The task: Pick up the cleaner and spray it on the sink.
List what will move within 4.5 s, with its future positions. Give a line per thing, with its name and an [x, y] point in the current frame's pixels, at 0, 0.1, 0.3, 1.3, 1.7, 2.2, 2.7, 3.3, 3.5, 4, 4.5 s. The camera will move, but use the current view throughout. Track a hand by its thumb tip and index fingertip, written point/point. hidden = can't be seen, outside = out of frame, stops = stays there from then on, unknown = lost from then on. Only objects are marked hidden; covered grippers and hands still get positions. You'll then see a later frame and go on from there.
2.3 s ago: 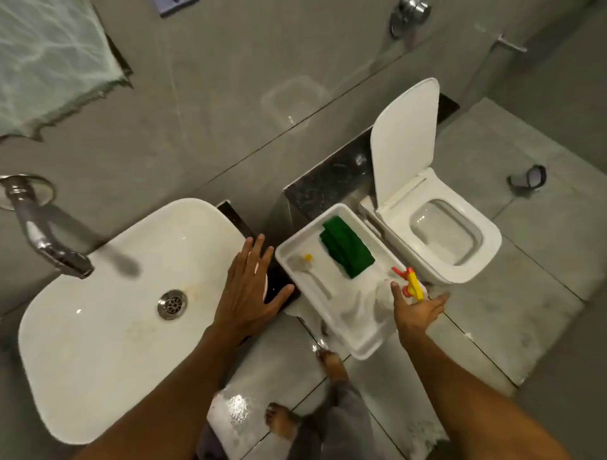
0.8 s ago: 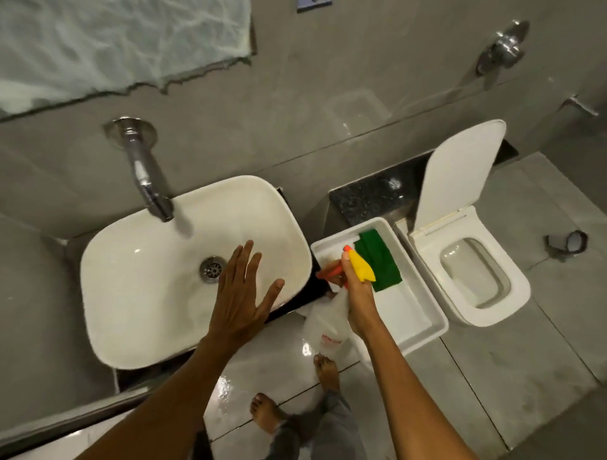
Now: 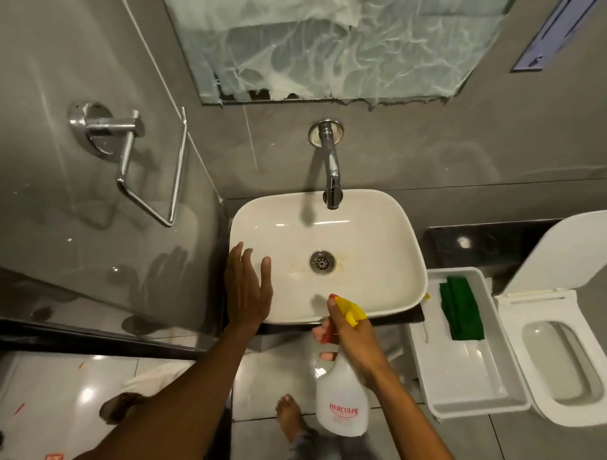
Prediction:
spray bottle with yellow and red trigger: [342, 375] [340, 377] [337, 381] [377, 378] [359, 387] [338, 373] [371, 369] [354, 393] [342, 392] [366, 373] [462, 382]
left hand: [265, 260]/[252, 254] [265, 260]/[252, 254] [264, 261]/[253, 255] [269, 263]/[256, 259] [271, 263]/[257, 258] [269, 262]/[256, 259] [270, 263]/[256, 260] [271, 262]/[257, 260] [271, 263]/[256, 260] [294, 272]/[275, 258] [415, 278]/[392, 254]
right hand: [331, 299]/[325, 310] [328, 303]/[324, 310] [321, 305]/[316, 311] [393, 308]/[383, 310] [359, 313]/[352, 314] [335, 300]/[326, 304] [383, 302]/[372, 305] [349, 322]/[342, 323] [334, 321]/[331, 315] [357, 312]/[351, 304] [464, 330]/[465, 322]

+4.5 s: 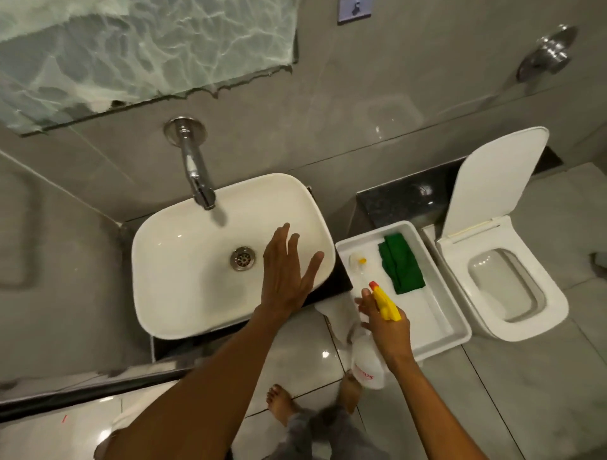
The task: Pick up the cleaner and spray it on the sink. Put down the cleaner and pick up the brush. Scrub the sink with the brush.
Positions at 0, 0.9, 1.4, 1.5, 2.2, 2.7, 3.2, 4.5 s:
spray bottle with yellow and red trigger: [374, 341] [436, 302] [437, 311] stops
white scrub brush with yellow tip: [358, 268] [358, 268] [358, 268] [358, 268] [365, 276] [379, 260] [278, 231] [194, 272]
left hand: [316, 254]/[296, 235] [360, 251]/[339, 226] [361, 251]/[340, 226] [362, 251]/[339, 226] [359, 247]/[340, 227] [328, 260]/[303, 232] [186, 267]/[159, 260] [167, 269]/[150, 265]
right hand: [370, 292]/[371, 284] [427, 286]/[432, 282] [428, 304]/[450, 307] [420, 317]/[440, 327] [370, 286]/[373, 289] [379, 275]/[377, 279] [284, 244]/[288, 256] [206, 276]/[214, 285]

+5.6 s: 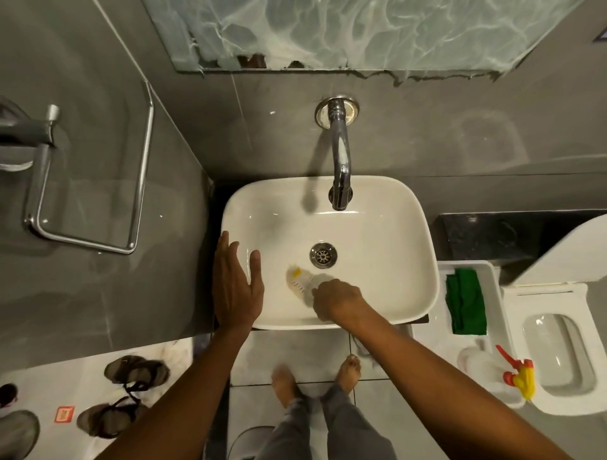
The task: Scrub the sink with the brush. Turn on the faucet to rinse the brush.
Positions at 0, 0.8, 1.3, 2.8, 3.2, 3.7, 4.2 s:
white scrub brush with yellow tip: [306, 286] [357, 288] [282, 289] [333, 258] [342, 260] [340, 252] [337, 251]
left hand: [255, 252]/[238, 242] [255, 253]/[239, 244] [257, 253]/[240, 243] [357, 198]/[326, 198] [352, 201]/[342, 200] [346, 199]/[342, 196] [352, 193]/[329, 195]
right hand: [323, 304]/[325, 290] [367, 293]/[387, 307] [292, 300]/[305, 306] [342, 273]/[345, 280] [346, 273]/[339, 280] [353, 271]/[341, 278] [348, 267]/[344, 276]

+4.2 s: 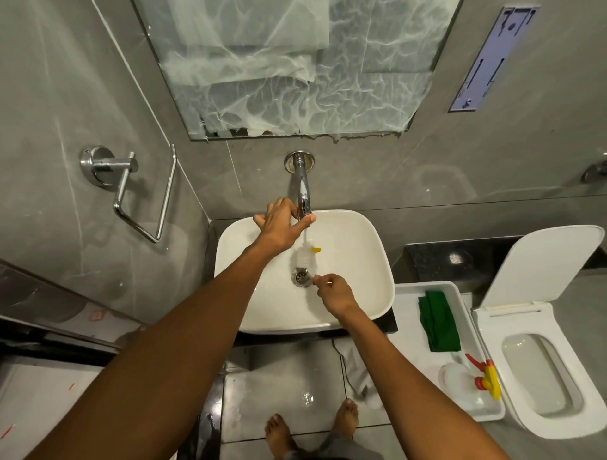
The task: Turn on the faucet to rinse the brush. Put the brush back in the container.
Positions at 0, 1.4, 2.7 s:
white scrub brush with yellow tip: [308, 264] [357, 256] [405, 321]
left hand: [312, 214]/[297, 217] [325, 251]/[318, 269] [414, 292]/[398, 271]
right hand: [317, 275]/[316, 285] [366, 266]/[361, 269] [412, 332]/[412, 331]

